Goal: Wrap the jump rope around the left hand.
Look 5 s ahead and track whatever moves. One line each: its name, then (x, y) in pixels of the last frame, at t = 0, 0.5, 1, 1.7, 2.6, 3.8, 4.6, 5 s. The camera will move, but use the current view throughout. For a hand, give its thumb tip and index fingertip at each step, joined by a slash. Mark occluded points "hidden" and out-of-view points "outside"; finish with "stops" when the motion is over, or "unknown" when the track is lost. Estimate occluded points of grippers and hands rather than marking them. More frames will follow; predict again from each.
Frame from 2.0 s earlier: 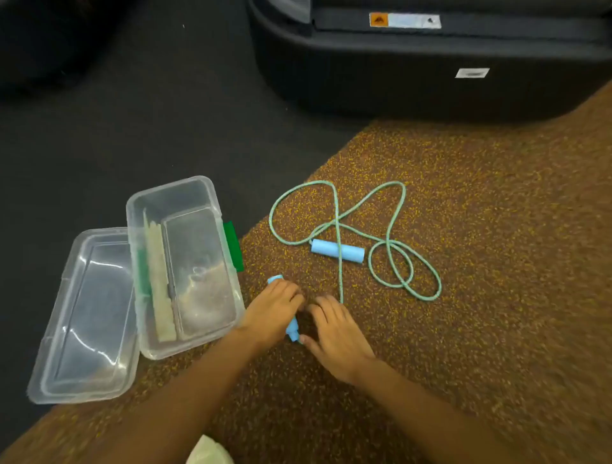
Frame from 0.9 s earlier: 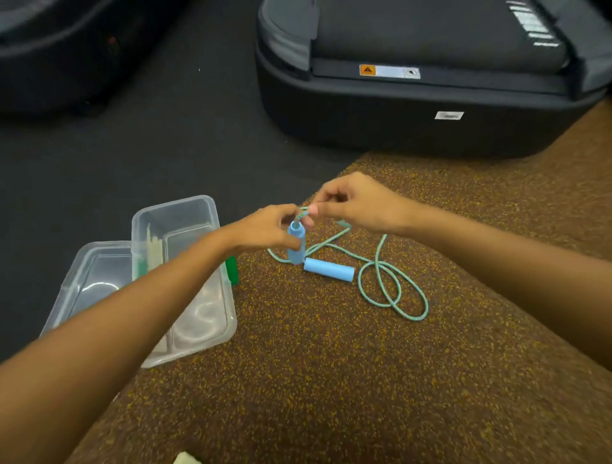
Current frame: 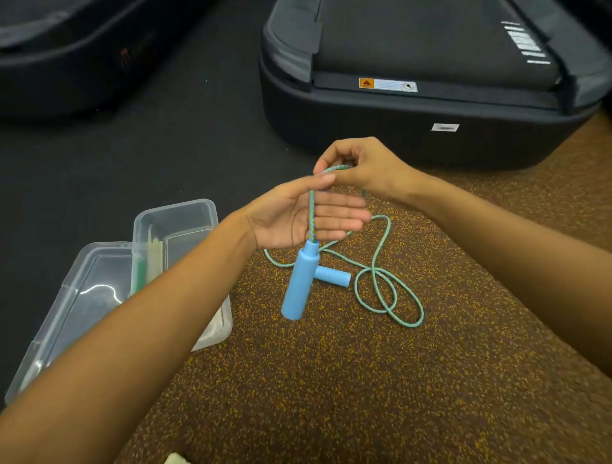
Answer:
green jump rope with blue handles: (318, 249) (312, 235) (300, 229) (320, 239) (321, 232) (294, 217) (324, 241) (324, 235)
left hand: (339, 182)/(368, 211) (250, 119)/(328, 156) (237, 125)/(312, 158) (285, 135)/(367, 205) (284, 135)/(371, 196) (246, 133)/(324, 181) (299, 146)/(374, 226) (291, 138)/(377, 219)
right hand: (315, 181)/(314, 176) (320, 203)/(311, 213) (299, 226)/(304, 237) (318, 212)/(312, 189) (336, 190)/(320, 192) (289, 228)/(307, 242) (302, 197)/(315, 176) (315, 173)/(331, 194)

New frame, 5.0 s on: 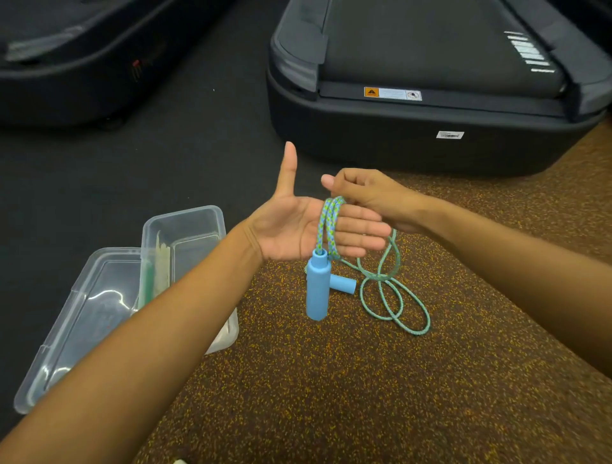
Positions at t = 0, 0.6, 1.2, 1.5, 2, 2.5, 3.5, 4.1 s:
green jump rope with blue handles: (331, 241) (309, 206) (315, 223) (326, 242) (329, 249) (323, 240) (304, 217) (320, 239)
left hand: (299, 147)/(383, 226) (239, 131)/(334, 163) (275, 142)/(351, 200) (300, 157)/(365, 225) (309, 159)/(375, 239) (294, 154)/(374, 226) (246, 145)/(329, 181) (298, 160)/(363, 232)
right hand: (322, 180)/(338, 201) (316, 230)/(321, 245) (325, 255)/(343, 253) (310, 221)/(331, 222) (323, 183)/(327, 183) (325, 195)/(334, 207) (312, 259)/(314, 266) (312, 224)/(333, 228)

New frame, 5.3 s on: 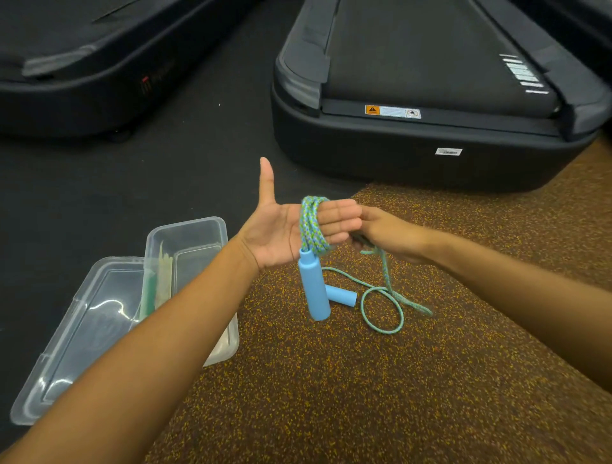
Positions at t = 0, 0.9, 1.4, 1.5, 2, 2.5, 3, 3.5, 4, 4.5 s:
green jump rope with blue handles: (316, 237) (307, 226) (311, 236) (315, 242) (328, 260) (314, 253) (290, 215) (287, 200) (299, 220) (313, 256)
left hand: (271, 159)/(361, 212) (255, 157)/(330, 192) (276, 165)/(347, 216) (286, 171)/(352, 231) (316, 181)/(374, 259) (294, 166)/(372, 246) (226, 148)/(328, 176) (216, 150)/(308, 162) (249, 151)/(325, 196) (299, 178)/(355, 258)
right hand: (342, 223)/(327, 230) (333, 311)/(314, 294) (336, 238)/(327, 237) (331, 233)/(325, 225) (322, 211)/(346, 212) (322, 196)/(354, 232) (330, 221)/(331, 229) (318, 246)/(330, 267) (308, 244)/(321, 243) (323, 229)/(326, 222)

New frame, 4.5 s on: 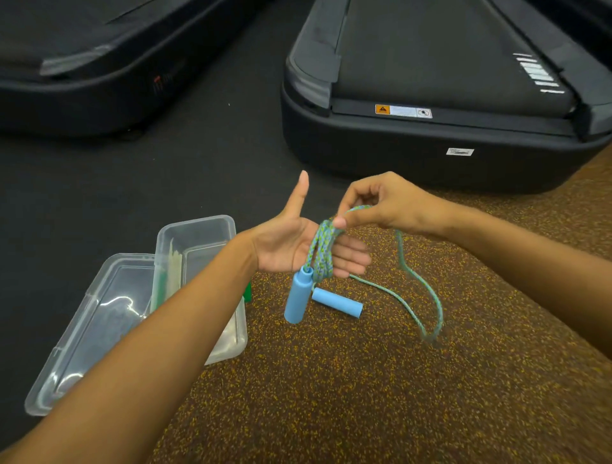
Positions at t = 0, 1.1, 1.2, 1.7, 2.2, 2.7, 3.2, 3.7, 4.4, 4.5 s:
green jump rope with blue handles: (323, 255) (295, 203) (296, 204) (313, 223) (332, 260) (322, 243) (298, 202) (288, 193) (315, 240) (322, 251)
left hand: (310, 177)/(365, 258) (225, 147)/(320, 172) (227, 148)/(318, 175) (281, 161)/(351, 226) (317, 180)/(374, 260) (289, 159)/(370, 226) (231, 138)/(330, 168) (218, 135)/(309, 163) (296, 161)/(357, 230) (304, 170)/(365, 242)
right hand: (334, 227)/(337, 220) (326, 269)/(319, 276) (316, 273)/(320, 288) (308, 242)/(317, 257) (326, 215)/(335, 205) (344, 202)/(340, 215) (338, 240)/(329, 250) (319, 257)/(321, 271) (302, 235)/(323, 238) (305, 232)/(329, 229)

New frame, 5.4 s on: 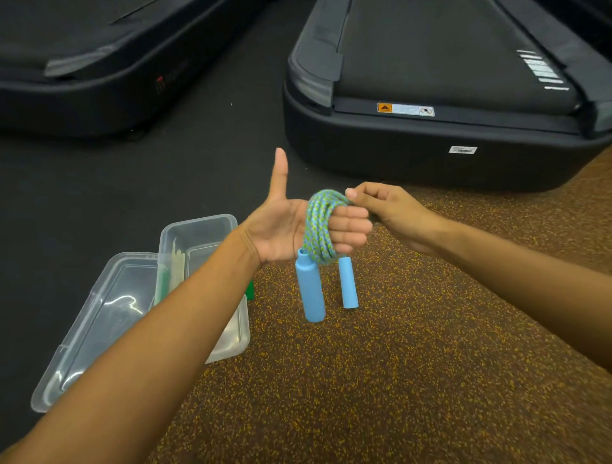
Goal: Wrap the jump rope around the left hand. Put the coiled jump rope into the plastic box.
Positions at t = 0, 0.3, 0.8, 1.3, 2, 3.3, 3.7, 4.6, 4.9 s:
green jump rope with blue handles: (320, 235) (300, 201) (302, 193) (308, 212) (315, 261) (312, 252) (310, 257) (312, 246) (247, 234)
left hand: (288, 153)/(372, 226) (234, 134)/(339, 165) (230, 136)/(327, 168) (252, 145)/(327, 195) (318, 189)/(349, 274) (273, 163)/(313, 217) (290, 171)/(307, 225) (306, 227)/(312, 221) (244, 213)/(252, 207)
right hand: (344, 194)/(348, 207) (345, 219)/(334, 231) (319, 255)/(320, 270) (322, 259)/(332, 263) (339, 237)/(331, 228) (329, 217)/(326, 219) (317, 233)/(304, 224) (319, 229)/(316, 225) (259, 214)/(257, 210)

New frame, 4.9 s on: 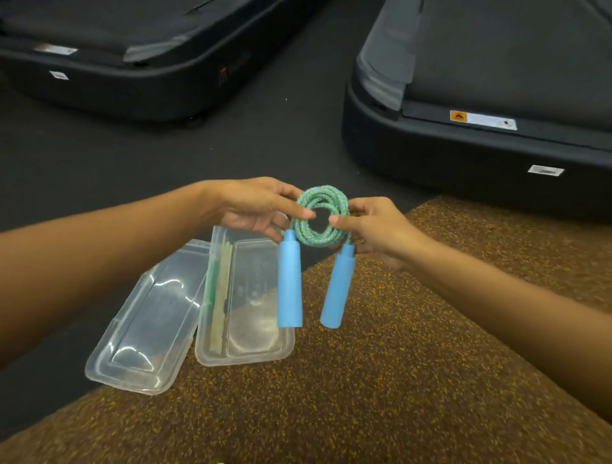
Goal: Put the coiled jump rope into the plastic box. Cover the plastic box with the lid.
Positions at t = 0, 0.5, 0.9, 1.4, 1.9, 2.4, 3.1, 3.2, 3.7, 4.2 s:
green jump rope with blue handles: (319, 241) (238, 269) (250, 290) stops
clear plastic lid: (156, 318) (156, 318) (156, 318) (156, 318) (156, 318) (154, 313) (120, 288) (130, 283) (213, 257) (241, 280)
left hand: (314, 218)/(320, 211) (233, 256)/(240, 251) (237, 282)/(247, 275) (235, 279)/(244, 270) (153, 254)/(159, 241) (129, 298)/(129, 287) (144, 261)/(149, 262) (157, 252)/(161, 253) (174, 237)/(161, 223) (203, 266)/(207, 255)
right hand: (327, 219)/(325, 215) (248, 255)/(245, 252) (256, 275)/(265, 276) (263, 283)/(270, 270) (159, 272)/(165, 244) (168, 318)/(188, 288) (150, 251)/(150, 255) (154, 241)/(150, 249) (253, 220)/(246, 219) (273, 251)/(281, 243)

